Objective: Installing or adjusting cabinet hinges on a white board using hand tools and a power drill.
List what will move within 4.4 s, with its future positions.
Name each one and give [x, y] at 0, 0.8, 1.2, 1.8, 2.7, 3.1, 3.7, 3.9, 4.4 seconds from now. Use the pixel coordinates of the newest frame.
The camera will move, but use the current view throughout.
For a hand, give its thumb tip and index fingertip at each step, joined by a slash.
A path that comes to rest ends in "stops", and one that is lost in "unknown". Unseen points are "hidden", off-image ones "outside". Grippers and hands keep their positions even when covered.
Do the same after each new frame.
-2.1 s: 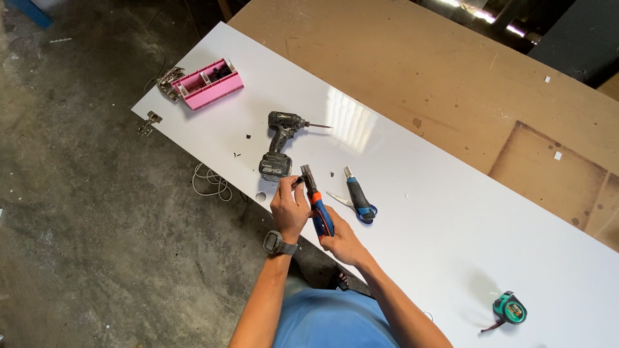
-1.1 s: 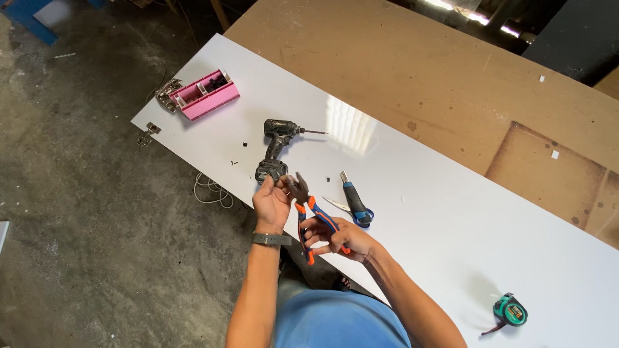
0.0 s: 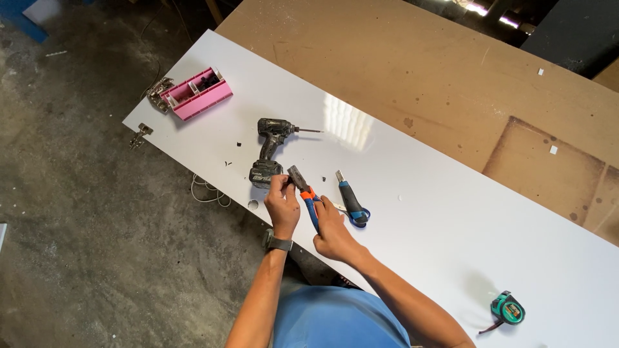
small black plastic piece: [288, 181] [291, 186] [290, 185] [283, 183] [286, 190] [284, 197] stops
left hand: [293, 184]/[289, 180] [293, 181]/[292, 180] [292, 183]/[290, 180] [281, 184]/[278, 181] [279, 189]/[279, 190] [281, 193]/[278, 192] [281, 195]/[277, 196] [280, 194]/[278, 195] [282, 199]/[285, 192]
right hand: [319, 237]/[314, 202] [335, 225]/[320, 179] [332, 223]/[316, 183] [321, 212]/[324, 218] [331, 215]/[312, 184] [336, 221]/[312, 189] [331, 222]/[310, 190] [333, 219]/[324, 184] [307, 224]/[321, 195]

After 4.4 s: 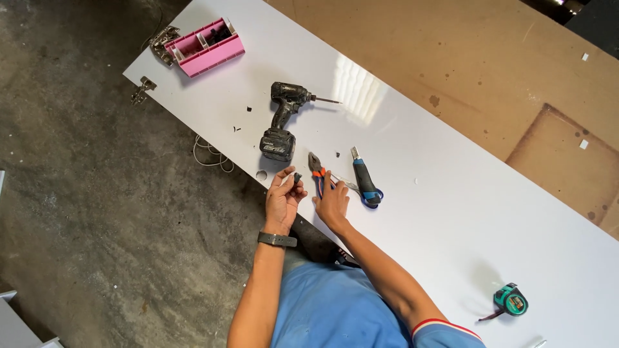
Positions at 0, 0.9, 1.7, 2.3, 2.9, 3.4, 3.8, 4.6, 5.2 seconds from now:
blue and black utility knife: [364, 178] [367, 159] [324, 170] [322, 174] [324, 176] [321, 178] [319, 179] [349, 187] [359, 198]
small black plastic piece: [297, 178] hidden hidden hidden [305, 167] [309, 166] [308, 168] [310, 186] [307, 210]
left hand: [291, 177]/[295, 170] [310, 162]/[310, 165] [316, 163]/[312, 164] [316, 166]/[312, 167] [312, 166]/[313, 166] [313, 165]/[312, 164] [313, 168]/[312, 166] [305, 186]/[306, 180] [301, 206]/[304, 209]
right hand: [314, 202]/[331, 173] [361, 176]/[372, 167] [321, 185]/[327, 174] [322, 191]/[329, 176] [323, 188]/[330, 174] [321, 192]/[328, 177] [320, 194]/[331, 179] [341, 201]/[357, 182] [308, 214]/[310, 200]

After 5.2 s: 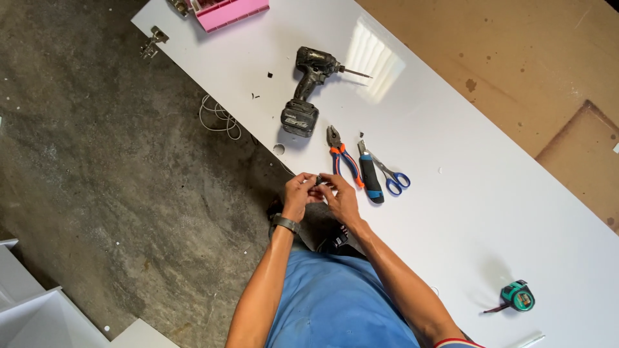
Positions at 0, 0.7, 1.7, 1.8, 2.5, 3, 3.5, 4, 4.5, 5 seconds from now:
small black plastic piece: [319, 181] [273, 152] [270, 143] [271, 143] [270, 141] [272, 145] stops
left hand: [313, 176]/[316, 179] [239, 179]/[242, 184] [196, 186]/[200, 192] [195, 185]/[198, 191] [202, 179]/[207, 185] [251, 143]/[252, 140] [276, 145]/[273, 141] [273, 144]/[267, 134] [272, 146]/[259, 129] [270, 143]/[250, 112]
right hand: [321, 185]/[324, 171] [274, 153]/[278, 153] [276, 145]/[277, 151] [276, 147]/[276, 152] [276, 146]/[271, 153] [276, 144]/[279, 152] [333, 168]/[334, 166] [325, 173]/[344, 149] stops

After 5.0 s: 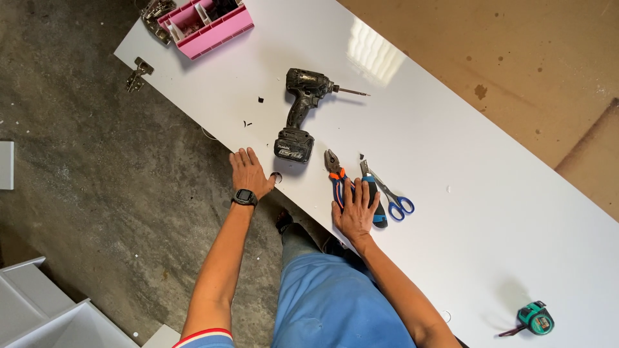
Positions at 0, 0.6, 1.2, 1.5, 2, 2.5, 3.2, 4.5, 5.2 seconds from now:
metal cabinet hinge: hidden hidden hidden hidden hidden hidden outside [256, 179] [239, 240]
left hand: [272, 177]/[247, 148] [270, 175]/[252, 150] [275, 180]/[245, 161] [278, 180]/[250, 162] [277, 181]/[255, 165] [204, 114]/[206, 121] outside/[132, 6] [250, 178]/[254, 180] [235, 231]/[240, 238]
right hand: [334, 203]/[349, 180] [335, 203]/[349, 180] [289, 204]/[282, 180] [292, 199]/[278, 178] [294, 211]/[276, 181] [295, 209]/[287, 185] [288, 206]/[289, 185] [291, 207]/[296, 176] [274, 183]/[282, 179]

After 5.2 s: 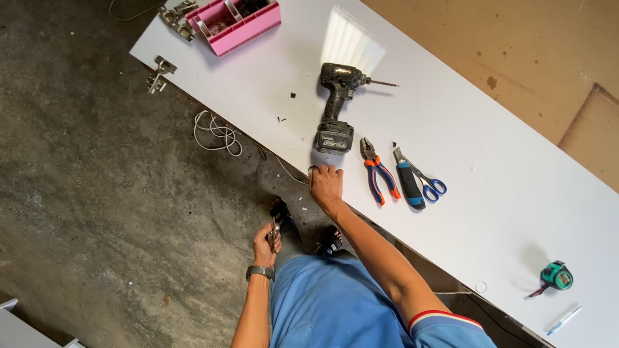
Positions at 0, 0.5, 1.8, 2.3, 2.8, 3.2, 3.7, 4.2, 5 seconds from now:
metal cabinet hinge: [273, 233] [254, 240] [248, 244] [249, 242] [282, 201] [308, 178] [307, 174] [309, 172] [311, 168]
left hand: [269, 224]/[274, 231] [248, 229]/[256, 232] [243, 238]/[246, 246] [243, 235]/[247, 241] [274, 200]/[278, 202] [306, 177]/[305, 179] [304, 173]/[294, 173] [308, 169]/[297, 169] [313, 158]/[293, 163]
right hand: [309, 174]/[314, 170] [317, 177]/[317, 173] [328, 180]/[311, 176] [321, 183]/[307, 177] [322, 183]/[322, 178] [350, 210]/[344, 193] [337, 201]/[323, 170] stops

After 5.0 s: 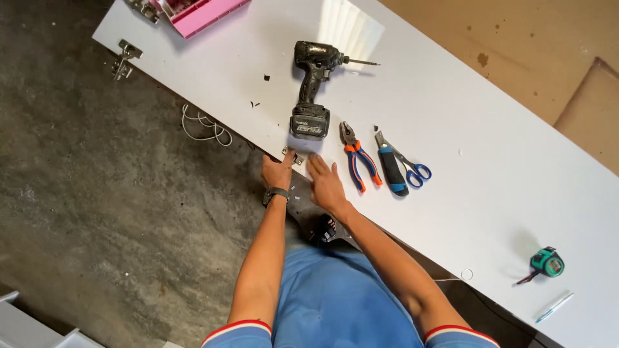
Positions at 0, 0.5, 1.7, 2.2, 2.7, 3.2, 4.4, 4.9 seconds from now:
black cordless drill: [310, 86] [310, 86] [310, 86] [310, 86] [310, 86] [314, 83] [355, 212] [335, 187]
left hand: [294, 148]/[274, 153] [293, 156]/[278, 161] [289, 153]/[280, 162] [246, 124]/[239, 132] [187, 10]/[198, 2] [185, 13]/[189, 15] [286, 155]/[275, 161] [282, 154]/[270, 157]
right hand: [319, 189]/[306, 161] [302, 163]/[321, 163] [298, 166]/[316, 172] [302, 165]/[325, 171] [320, 158]/[324, 162] [293, 86]/[341, 65] [334, 212]/[346, 166] [314, 185]/[318, 165]

